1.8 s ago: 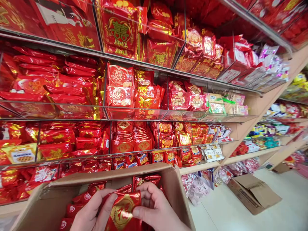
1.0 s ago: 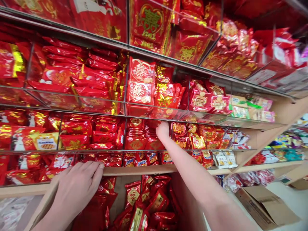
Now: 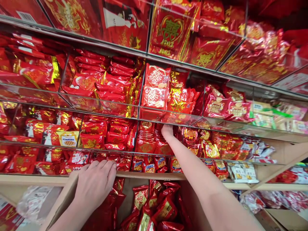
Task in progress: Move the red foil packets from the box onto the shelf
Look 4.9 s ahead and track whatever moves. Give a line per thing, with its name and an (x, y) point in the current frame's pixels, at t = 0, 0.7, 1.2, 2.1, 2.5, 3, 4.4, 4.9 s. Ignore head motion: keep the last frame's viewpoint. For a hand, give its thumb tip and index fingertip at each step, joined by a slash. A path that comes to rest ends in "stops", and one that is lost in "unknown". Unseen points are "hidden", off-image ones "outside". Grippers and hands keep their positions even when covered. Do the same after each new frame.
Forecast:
red foil packet with gold emblem: hidden hidden hidden (160, 199) (158, 208) (159, 210) hidden hidden
left hand: (114, 167)/(114, 168) (116, 167)/(113, 169) (115, 175)/(119, 171) (141, 222)/(143, 196) (157, 210)/(158, 191) (150, 196)/(149, 213) unknown
right hand: (158, 124)/(160, 120) (161, 220)/(153, 207) (166, 221)/(163, 222) (171, 202)/(175, 212) (177, 188)/(171, 183) (175, 185)/(176, 200) (164, 123)/(163, 119) (162, 128)/(163, 121)

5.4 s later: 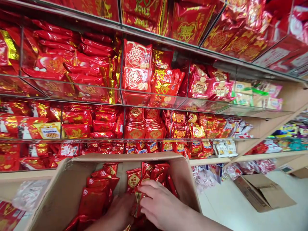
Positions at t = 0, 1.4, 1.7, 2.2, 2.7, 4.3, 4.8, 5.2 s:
red foil packet with gold emblem: (137, 203) (150, 121) (139, 115) (137, 116) hidden hidden hidden hidden
red foil packet with gold emblem: hidden hidden hidden (98, 193) (108, 190) (149, 124) (136, 117) (136, 117)
left hand: (130, 216)/(139, 202) (105, 206)/(111, 185) (92, 213)/(102, 187) (86, 215)/(96, 207) (106, 175)/(106, 181) (114, 191)/(116, 180) unknown
right hand: (142, 214)/(140, 214) (155, 121)/(156, 121) (140, 114)/(142, 110) (139, 118)/(142, 111) unknown

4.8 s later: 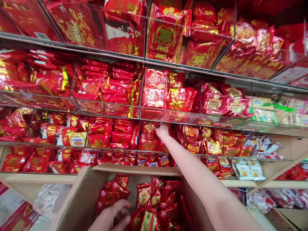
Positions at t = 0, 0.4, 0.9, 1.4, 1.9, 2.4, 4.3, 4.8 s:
red foil packet with gold emblem: hidden hidden (119, 202) (138, 204) (152, 205) (152, 195) (149, 128) (151, 129)
right hand: (153, 127)/(156, 125) (151, 131)/(157, 123) (155, 132)/(158, 126) (148, 205)/(148, 191) (154, 192)/(156, 197) (157, 189)/(158, 184) (153, 131)/(157, 123) (156, 162)/(152, 159)

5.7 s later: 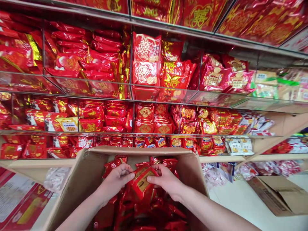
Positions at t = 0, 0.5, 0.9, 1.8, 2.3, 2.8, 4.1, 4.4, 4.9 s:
red foil packet with gold emblem: (143, 180) (146, 178) (153, 167) (146, 169) (145, 178) (144, 110) (145, 113) stops
left hand: (136, 173)/(133, 173) (137, 165)/(137, 172) (135, 156)/(140, 166) (145, 172)/(138, 147) (139, 183)/(139, 163) (128, 181)/(132, 177) (145, 174)/(142, 169) (143, 158)/(143, 164) (149, 178)/(149, 169)
right hand: (146, 178)/(149, 170) (151, 163)/(152, 168) (168, 153)/(166, 164) (157, 172)/(158, 152) (154, 178)/(151, 168) (150, 112)/(152, 111) (160, 162)/(155, 162) (158, 158)/(155, 166) (149, 170)/(149, 159)

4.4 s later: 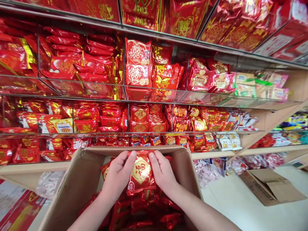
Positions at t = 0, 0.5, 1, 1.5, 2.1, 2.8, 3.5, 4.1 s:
red foil packet with gold emblem: (141, 172) (141, 169) (141, 153) (140, 115) stops
red foil packet with gold emblem: hidden hidden hidden hidden hidden (135, 196) (142, 177) (155, 112)
left hand: (137, 155)/(137, 161) (143, 174)/(144, 166) (123, 165)/(123, 158) (129, 184)/(132, 185) (131, 190)/(139, 172) unknown
right hand: (151, 154)/(149, 163) (143, 165)/(143, 156) (146, 150)/(147, 145) (142, 115)/(145, 111) (146, 115)/(148, 111) (139, 195)/(139, 184) (151, 158)/(149, 165) (162, 116)/(161, 110)

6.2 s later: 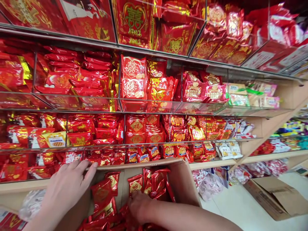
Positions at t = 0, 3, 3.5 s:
right hand: (133, 229)/(130, 203) (157, 118)/(156, 117) (140, 228)/(138, 210)

